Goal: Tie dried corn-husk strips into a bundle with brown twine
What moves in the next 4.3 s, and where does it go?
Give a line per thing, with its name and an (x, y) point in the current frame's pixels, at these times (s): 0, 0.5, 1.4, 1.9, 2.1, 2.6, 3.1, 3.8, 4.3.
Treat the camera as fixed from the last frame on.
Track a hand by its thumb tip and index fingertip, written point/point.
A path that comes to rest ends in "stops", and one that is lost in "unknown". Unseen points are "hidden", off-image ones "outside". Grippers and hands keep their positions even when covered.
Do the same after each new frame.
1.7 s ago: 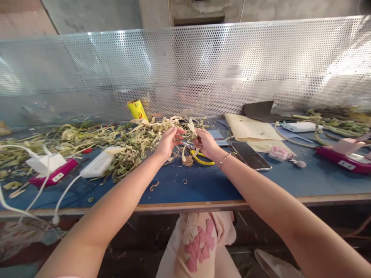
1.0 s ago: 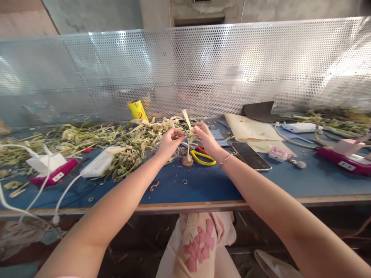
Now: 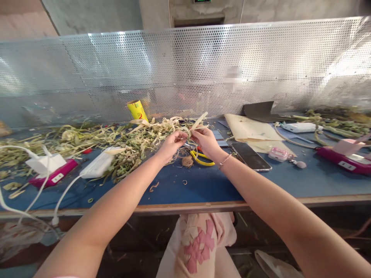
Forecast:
pale dried corn-husk strip: (195, 127) (195, 127) (195, 128) (197, 127) (197, 127) (196, 127) (196, 128) (189, 125) (184, 124)
left hand: (187, 141)/(187, 137) (189, 139)/(184, 140) (183, 130)/(182, 132) (185, 131)/(183, 132) (188, 136)/(184, 134) (186, 133)/(183, 132) (187, 134)/(184, 132) (185, 135)/(178, 131) (181, 132)/(177, 131)
right hand: (190, 131)/(192, 129) (188, 134)/(194, 128) (190, 131)/(194, 130) (191, 130)/(192, 130) (191, 130)/(193, 130) (192, 130)/(193, 130) (191, 130)/(193, 130) (183, 139)/(188, 136) (188, 135)/(190, 139)

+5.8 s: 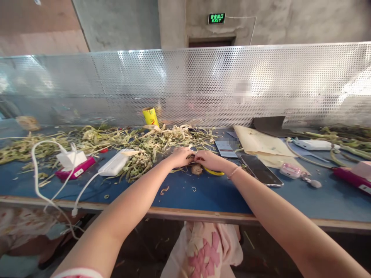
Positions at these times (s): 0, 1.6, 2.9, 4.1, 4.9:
small greenish husk bundle: hidden hidden hidden (179, 138) (188, 146)
left hand: (193, 160)/(196, 157) (175, 140)/(167, 129) (161, 140)/(160, 131) (185, 142)/(181, 134) (196, 153)/(190, 140)
right hand: (198, 161)/(196, 165) (197, 154)/(195, 154) (195, 157)/(191, 152) (194, 148)/(193, 143) (201, 142)/(202, 138)

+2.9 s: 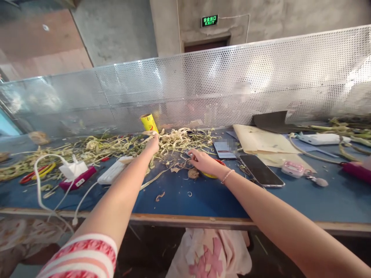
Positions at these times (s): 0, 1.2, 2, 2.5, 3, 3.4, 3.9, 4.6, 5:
small greenish husk bundle: hidden (174, 144) (184, 151) (189, 149) (189, 149) (188, 149) (189, 149) stops
left hand: (159, 145)/(158, 137) (180, 147)/(175, 140) (192, 157)/(186, 144) (193, 156)/(188, 147) (191, 153)/(185, 147) (191, 153)/(185, 148) (191, 154)/(187, 148) (186, 152)/(187, 147) (186, 153)/(188, 148)
right hand: (191, 161)/(187, 157) (189, 152)/(189, 147) (195, 146)/(197, 141) (192, 150)/(192, 145) (192, 149)/(191, 144) (191, 150)/(191, 145) (194, 152)/(189, 144) (192, 155)/(187, 145) (192, 156)/(188, 147)

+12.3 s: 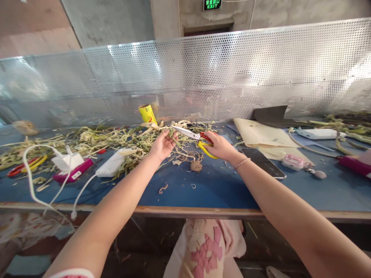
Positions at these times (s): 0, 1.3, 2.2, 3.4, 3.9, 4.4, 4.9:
small greenish husk bundle: (171, 136) (170, 136) (169, 142) stops
left hand: (169, 130)/(168, 131) (168, 131)/(171, 132) (171, 138)/(169, 140) (172, 140)/(171, 139) (173, 141)/(170, 139) (174, 140)/(170, 141) (174, 142)/(168, 142)
right hand: (202, 145)/(203, 141) (202, 146)/(204, 139) (206, 149)/(203, 140) stops

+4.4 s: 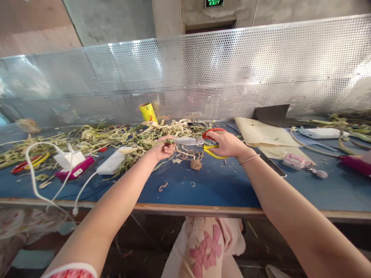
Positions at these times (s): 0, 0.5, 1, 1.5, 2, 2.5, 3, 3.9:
small greenish husk bundle: (169, 143) (169, 143) (169, 142) (169, 142) (176, 140) (188, 143) (191, 144) (192, 143)
red and yellow scissors: (203, 142) (204, 142) (204, 141) (203, 141) (203, 154) (205, 159) stops
left hand: (174, 139)/(170, 140) (174, 140)/(168, 140) (173, 139)/(170, 140) (173, 140)/(168, 139) (179, 132)/(176, 136) (191, 140)/(188, 140) stops
right hand: (209, 148)/(205, 139) (208, 147)/(205, 139) (208, 145)/(204, 138) (209, 147)/(206, 138) (203, 154)/(200, 148) (193, 143)/(193, 146) stops

